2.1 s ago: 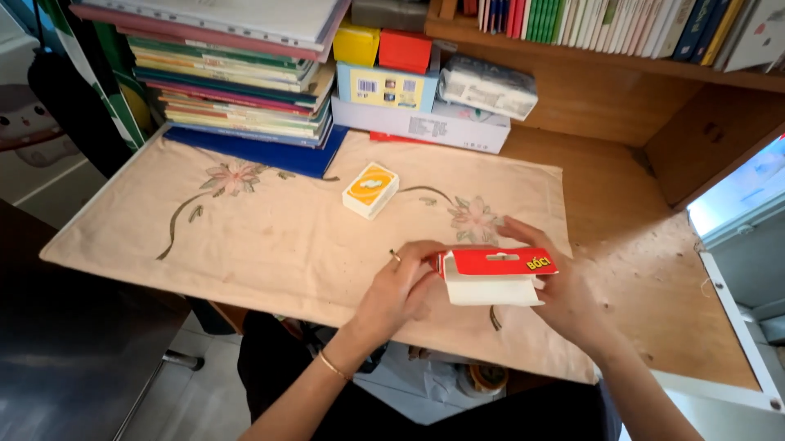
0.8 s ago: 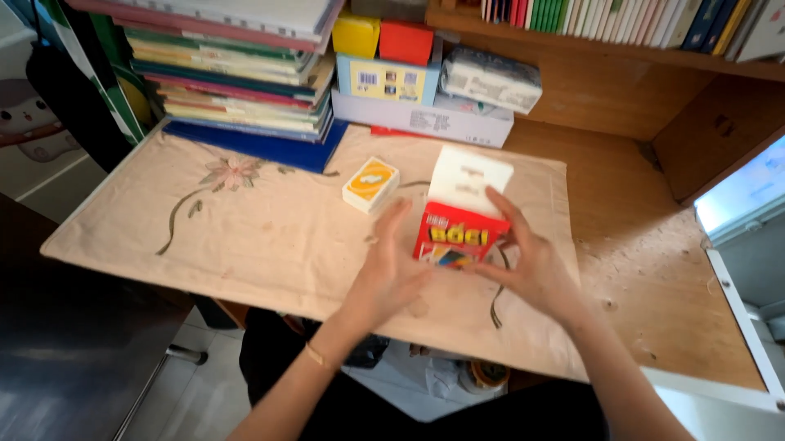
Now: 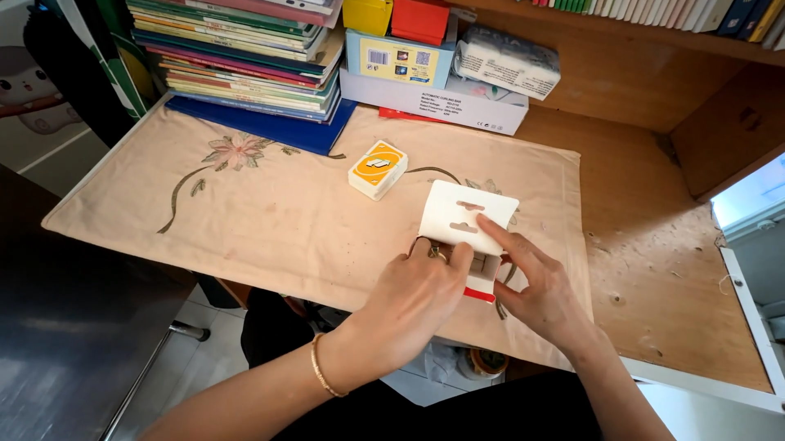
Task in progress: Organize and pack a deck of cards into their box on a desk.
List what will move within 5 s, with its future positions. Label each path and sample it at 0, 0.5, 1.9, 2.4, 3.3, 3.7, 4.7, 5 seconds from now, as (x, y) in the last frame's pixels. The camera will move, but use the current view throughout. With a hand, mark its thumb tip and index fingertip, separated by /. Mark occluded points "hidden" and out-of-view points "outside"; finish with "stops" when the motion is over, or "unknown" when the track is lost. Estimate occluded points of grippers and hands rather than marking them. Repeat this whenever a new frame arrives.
red card box: (471, 251) (483, 238) (445, 221) (439, 228) (428, 230) (430, 224) (455, 223) (464, 180)
left hand: (438, 289)/(444, 261) (456, 274)/(465, 248) (474, 260)/(411, 196) (468, 263)/(400, 197) (440, 253)/(424, 223) (444, 247)/(422, 217) (447, 247)/(433, 223) (453, 210)/(434, 187)
right hand: (491, 284)/(483, 219) (499, 270)/(506, 204) (526, 239)/(494, 207) (444, 208)/(437, 222) (470, 259)/(446, 229) (474, 247)/(438, 228) (546, 210)/(522, 198) (559, 159)/(546, 147)

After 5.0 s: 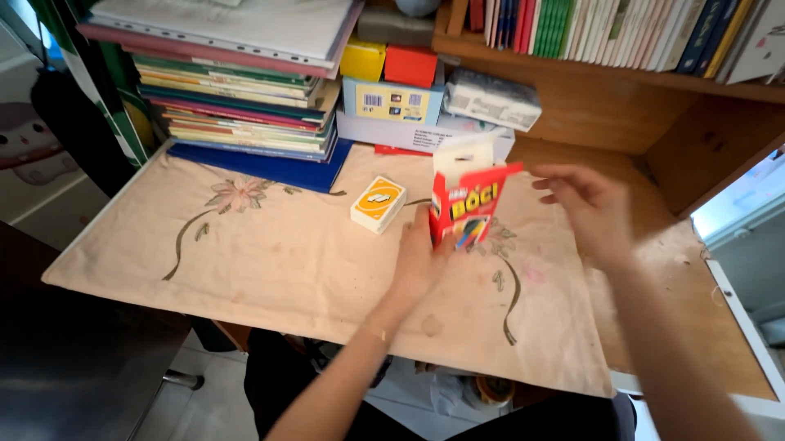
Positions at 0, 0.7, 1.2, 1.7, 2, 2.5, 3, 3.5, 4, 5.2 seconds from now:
red card box: (467, 206) (494, 171) stops
deck of cards: (378, 203) (394, 181) (396, 184) (414, 194) (390, 181) (435, 229) (433, 232) (436, 241) (528, 176) (455, 207)
left hand: (458, 235)/(438, 213) (404, 185)/(372, 167) (408, 196)/(380, 167) (422, 226)/(405, 183) (390, 205)/(376, 165) (437, 245)/(426, 213) (440, 250)/(414, 204) (438, 256)/(419, 208) (432, 218)/(413, 197) (438, 193)/(450, 185)
right hand: (555, 183)/(541, 172) (521, 197)/(514, 182) (495, 203)/(490, 190) (497, 207)/(488, 195) (498, 208)/(490, 196) (469, 235)/(464, 197) (455, 265)/(457, 188) (443, 257)/(435, 217) (539, 181)/(539, 170) (477, 217)/(467, 194)

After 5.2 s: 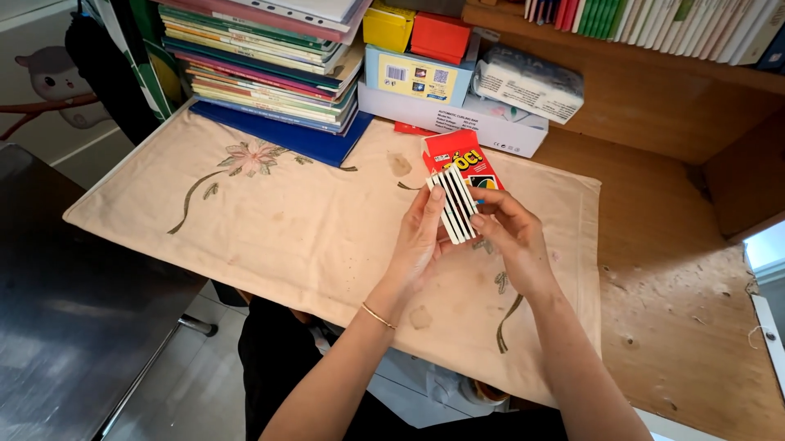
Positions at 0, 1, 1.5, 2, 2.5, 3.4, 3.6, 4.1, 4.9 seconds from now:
deck of cards: (454, 205) (464, 206) (469, 207) (469, 208) (469, 207) (472, 207) (458, 224) (442, 222) (675, 311)
left hand: (436, 188)/(454, 180) (447, 191)/(451, 179) (451, 194)/(455, 181) (449, 190)/(461, 190) (448, 192)/(459, 185) (466, 216)/(456, 182) (450, 236)/(433, 192) (464, 238)/(423, 195) (654, 316)/(661, 278)
right hand: (477, 219)/(471, 192) (489, 205)/(476, 184) (492, 203)/(481, 185) (487, 206)/(488, 178) (481, 216)/(482, 180) (474, 225)/(482, 185) (456, 238)/(461, 207) (440, 259)/(452, 206) (675, 322)/(693, 293)

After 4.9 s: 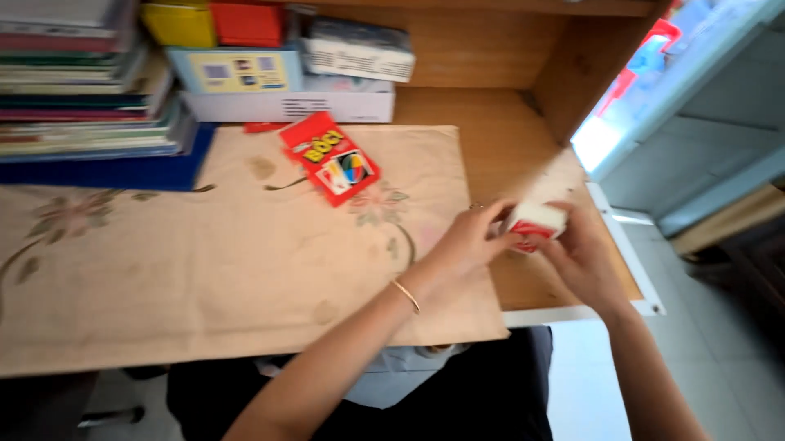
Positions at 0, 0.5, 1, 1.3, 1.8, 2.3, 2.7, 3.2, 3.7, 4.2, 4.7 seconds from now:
red card box: (330, 158) (330, 158) (330, 158) (330, 158) (330, 158) (335, 152) (340, 155) (336, 179) (318, 209) (320, 206) (310, 213)
deck of cards: (534, 227) (529, 229) (530, 212) (526, 224) (513, 221) (470, 199) (444, 193) (457, 169) (310, 160) (318, 151) (306, 169)
left hand: (520, 237)/(518, 202) (520, 245)/(523, 216) (523, 227)/(521, 197) (518, 237)/(513, 212) (516, 235)/(514, 208) (312, 139)/(275, 114) (303, 135)/(279, 123) (323, 208)/(328, 190) (293, 239)/(306, 219) (294, 234)/(297, 217) (276, 233)/(281, 210)
right hand: (535, 237)/(543, 207) (521, 250)/(553, 194) (549, 233)/(545, 206) (555, 227)/(594, 187) (530, 246)/(527, 196) (483, 216)/(481, 190) (462, 202)/(458, 187) (478, 182)/(469, 169) (337, 168)/(325, 133) (343, 154)/(328, 120) (337, 172)/(311, 132)

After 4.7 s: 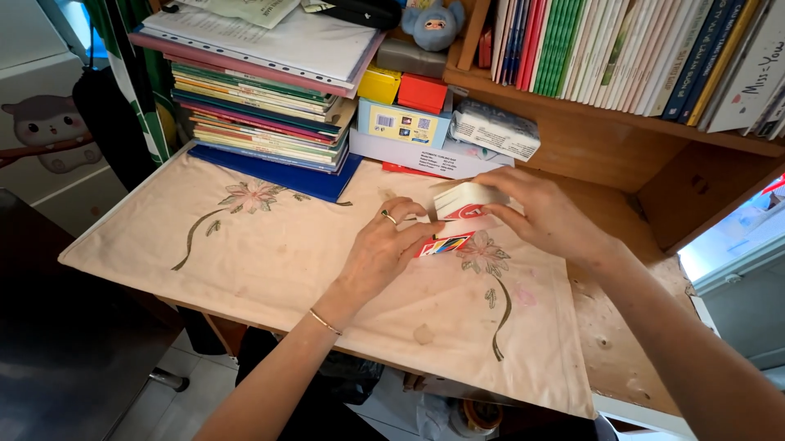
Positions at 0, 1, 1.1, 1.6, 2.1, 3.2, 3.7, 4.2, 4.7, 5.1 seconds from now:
red card box: (448, 238) (451, 227) (453, 225) (463, 214) (458, 209) (470, 216) (469, 212) (459, 220) stops
deck of cards: (467, 202) (452, 209) (454, 209) (461, 210) (457, 203) (468, 217) (464, 212) stops
left hand: (425, 243)/(440, 226) (440, 231)/(430, 201) (442, 231)/(431, 203) (443, 236)/(447, 203) (444, 226)/(439, 200) (449, 238)/(432, 209) (447, 231)/(440, 210) (438, 223)/(434, 208) (433, 231)/(439, 215) (438, 228)/(420, 203)
right hand: (490, 210)/(481, 177) (467, 213)/(455, 196) (469, 214)/(454, 195) (481, 237)/(474, 215) (463, 241)/(470, 192) (496, 230)/(513, 205) (483, 231)/(484, 209) (483, 205)/(478, 192) (492, 202)/(483, 191) (498, 198)/(486, 184)

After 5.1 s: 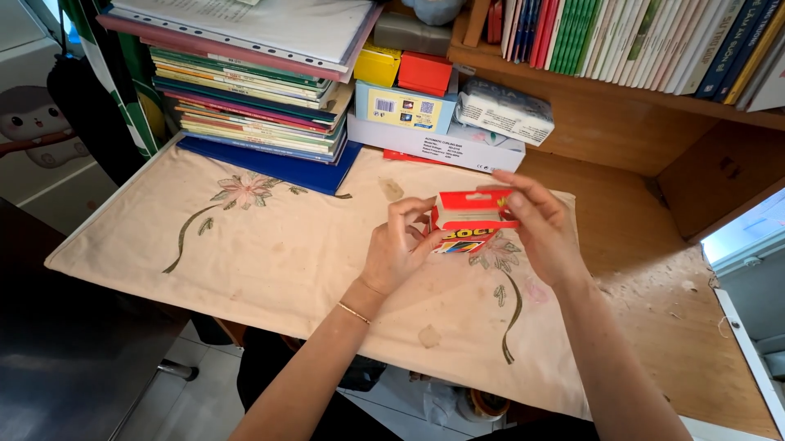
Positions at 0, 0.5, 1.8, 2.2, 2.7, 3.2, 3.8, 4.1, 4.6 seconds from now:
red card box: (470, 223) (466, 221) (457, 208) (436, 217) (426, 229) (427, 228) (433, 228) stops
left hand: (444, 232)/(423, 205) (441, 223)/(432, 210) (474, 250)/(425, 176) (440, 236)/(430, 172) (411, 218)/(439, 188) (406, 203)/(436, 199) (426, 206)/(434, 200) (430, 203)/(441, 191) (407, 197)/(427, 191)
right hand: (509, 199)/(497, 182) (497, 213)/(507, 198) (483, 217)/(466, 192) (465, 214)/(451, 189) (455, 217)/(449, 198) (451, 209)/(446, 200) (448, 195)/(446, 197) (453, 198)/(448, 189) (463, 215)/(470, 206)

